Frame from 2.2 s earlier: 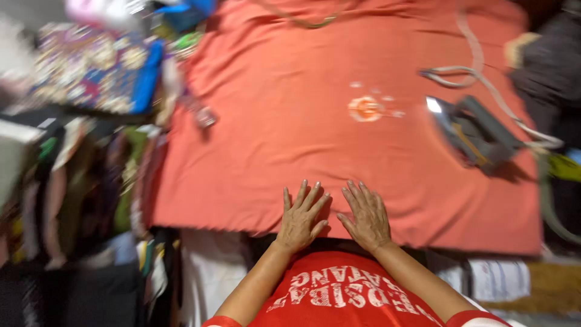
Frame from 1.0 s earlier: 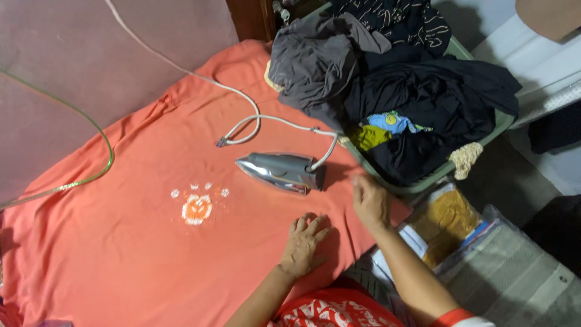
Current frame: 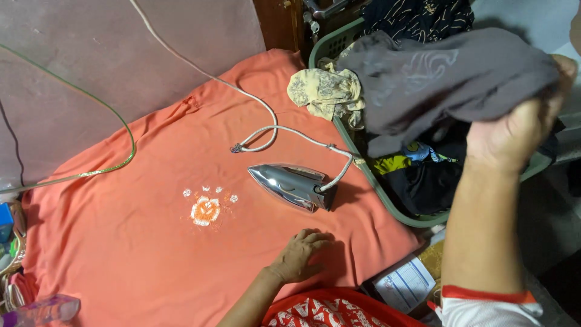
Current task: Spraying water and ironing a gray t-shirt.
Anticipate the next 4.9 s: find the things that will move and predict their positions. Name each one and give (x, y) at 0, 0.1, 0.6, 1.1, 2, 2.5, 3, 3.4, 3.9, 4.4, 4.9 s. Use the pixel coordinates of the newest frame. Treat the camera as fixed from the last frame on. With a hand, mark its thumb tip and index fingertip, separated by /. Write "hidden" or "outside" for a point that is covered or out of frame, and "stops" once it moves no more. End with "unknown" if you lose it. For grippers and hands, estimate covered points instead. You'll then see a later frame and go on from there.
gray t-shirt: (445, 80) (454, 105) (348, 200) (215, 294) (261, 237) (261, 237) (198, 202) (243, 245) (232, 238) (194, 224) (228, 226)
gray electric iron: (292, 186) (292, 186) (292, 186) (292, 186) (299, 129) (282, 118) stops
left hand: (321, 270)/(332, 242) (327, 265)/(333, 244) (316, 263)/(327, 251) (174, 307)/(192, 286) (245, 238)/(220, 226) (236, 240)/(215, 227) (132, 258)/(133, 246) (192, 295)/(186, 292) (136, 268)/(128, 264) (97, 312)/(98, 298) (181, 285)/(166, 282)
right hand: (525, 75)/(540, 71) (520, 119)/(532, 102) (329, 290)/(308, 272) (267, 284)/(273, 269) (268, 120)/(264, 109) (258, 171)/(264, 164) (268, 144)/(259, 147) (304, 205)/(299, 196) (275, 160)/(273, 156) (279, 170)/(272, 175) (283, 212)/(296, 184)

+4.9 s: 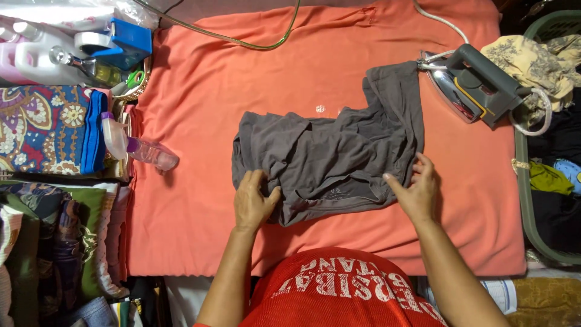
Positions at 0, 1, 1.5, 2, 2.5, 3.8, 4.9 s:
gray t-shirt: (331, 159) (311, 90) (295, 105) (352, 122) (336, 142) (367, 109) (338, 158)
left hand: (277, 187)/(265, 178) (180, 80)/(146, 44) (245, 156)/(217, 141) (265, 183)/(266, 177) (284, 168)/(286, 162) (231, 144)/(236, 142) (239, 177)/(230, 157)
right hand: (388, 174)/(419, 155) (467, 23)/outside (340, 142)/(347, 131) (497, 130)/(499, 129) (404, 151)/(405, 118) (465, 191)/(458, 175) (396, 225)/(386, 211)

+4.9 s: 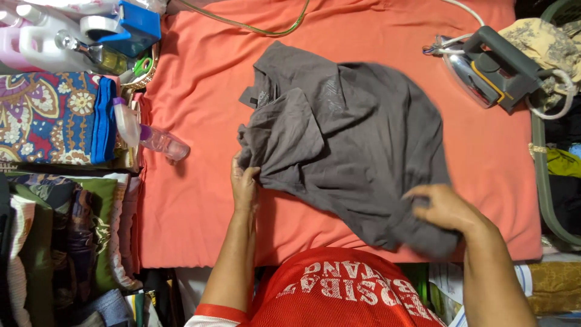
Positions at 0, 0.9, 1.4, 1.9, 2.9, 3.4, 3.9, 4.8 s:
gray t-shirt: (354, 145) (336, 178) (342, 127) (356, 132) (341, 140) (326, 147) (326, 140) (326, 140)
clear spray bottle with purple nozzle: (150, 135) (150, 135) (150, 135) (150, 135) (150, 135) (143, 147) (126, 135) (406, 142)
left hand: (256, 166)/(246, 146) (244, 163)/(249, 156) (213, 69)/(206, 52) (293, 168)/(283, 165) (232, 149)/(228, 141) (168, 143)/(131, 152) (138, 123)/(126, 130) (398, 159)/(385, 125)
right hand: (416, 212)/(406, 198) (385, 143)/(385, 138) (441, 57)/(457, 41) (417, 150)/(424, 132) (375, 166)/(376, 157) (407, 145)/(413, 142) (402, 151)/(408, 142) (374, 163)/(400, 133)

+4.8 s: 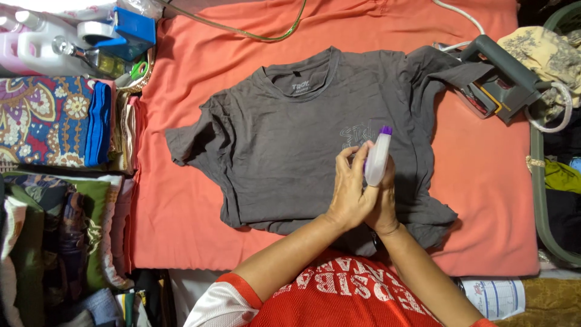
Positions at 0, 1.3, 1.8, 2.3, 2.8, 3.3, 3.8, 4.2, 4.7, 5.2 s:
gray t-shirt: (320, 145) (316, 151) (315, 150) (314, 153) (317, 150) (328, 147) (327, 157) (336, 164) (320, 155) (312, 148)
clear spray bottle with purple nozzle: (377, 165) (412, 166) (414, 173) (397, 198) (377, 225) (293, 229) (312, 172) (305, 164) (320, 153) (389, 206)
left hand: (376, 178)/(364, 144) (200, 180)/(189, 179) (200, 178)/(187, 174) (321, 237)/(314, 204) (275, 245)/(263, 256) (221, 192)/(201, 182) (194, 168)/(181, 156) (227, 138)/(200, 122) (189, 100)/(171, 84) (251, 199)/(240, 213)
right hand: (353, 180)/(379, 152) (394, 134)/(399, 122) (395, 141)/(395, 132) (365, 173)/(365, 159) (345, 204)/(345, 196) (270, 209)/(275, 197) (301, 139)/(308, 125) (290, 137)/(299, 132) (309, 126)/(317, 119) (371, 169)/(383, 167)

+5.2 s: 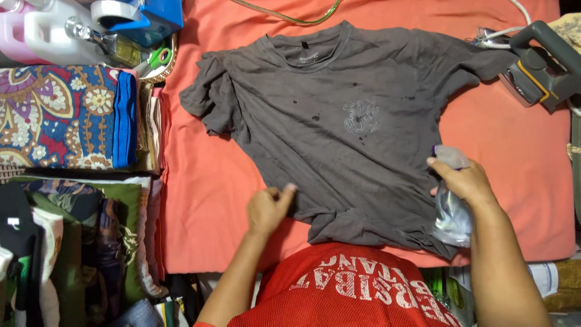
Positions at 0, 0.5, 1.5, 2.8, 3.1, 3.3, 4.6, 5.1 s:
gray t-shirt: (338, 132) (339, 139) (337, 150) (330, 141) (325, 141) (331, 141) (333, 137) (330, 141)
clear spray bottle with purple nozzle: (452, 198) (484, 199) (446, 226) (369, 159) (405, 118) (395, 117) (310, 98) (420, 92)
left hand: (293, 189)/(280, 204) (268, 206)/(266, 208) (344, 259)/(344, 225) (230, 190)/(230, 199) (221, 197)/(217, 197) (230, 189)/(223, 184) (217, 133)/(192, 132) (218, 148)/(195, 144)
right hand: (431, 160)/(437, 156) (469, 161)/(474, 162) (422, 195)/(422, 176) (340, 129)/(343, 119) (384, 78)/(388, 79) (368, 80)/(375, 85) (274, 74)/(280, 68) (397, 55)/(400, 60)

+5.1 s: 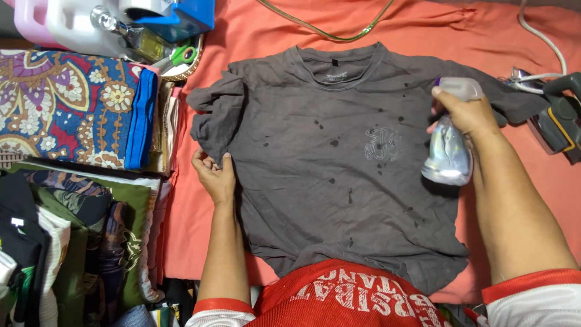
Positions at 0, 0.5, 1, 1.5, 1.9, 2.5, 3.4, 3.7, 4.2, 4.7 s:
clear spray bottle with purple nozzle: (451, 134) (431, 192) (340, 226) (419, 243) (451, 224) (451, 243) (432, 278) (362, 265) (346, 240) (422, 249)
left hand: (227, 155)/(204, 147) (242, 198)/(226, 192) (239, 217)/(226, 217) (233, 213)/(229, 207) (243, 180)/(245, 175) (312, 224)/(314, 201) (272, 239)/(265, 226) (243, 251)/(244, 237) (249, 222)/(235, 213) (249, 222)/(238, 218)
right hand: (434, 92)/(435, 96) (406, 156)/(406, 145) (300, 213)/(309, 202) (395, 206)/(399, 189) (438, 183)/(440, 180) (421, 210)/(418, 191) (400, 253)/(401, 233) (320, 257)/(331, 242) (308, 217)/(309, 198) (403, 210)/(402, 201)

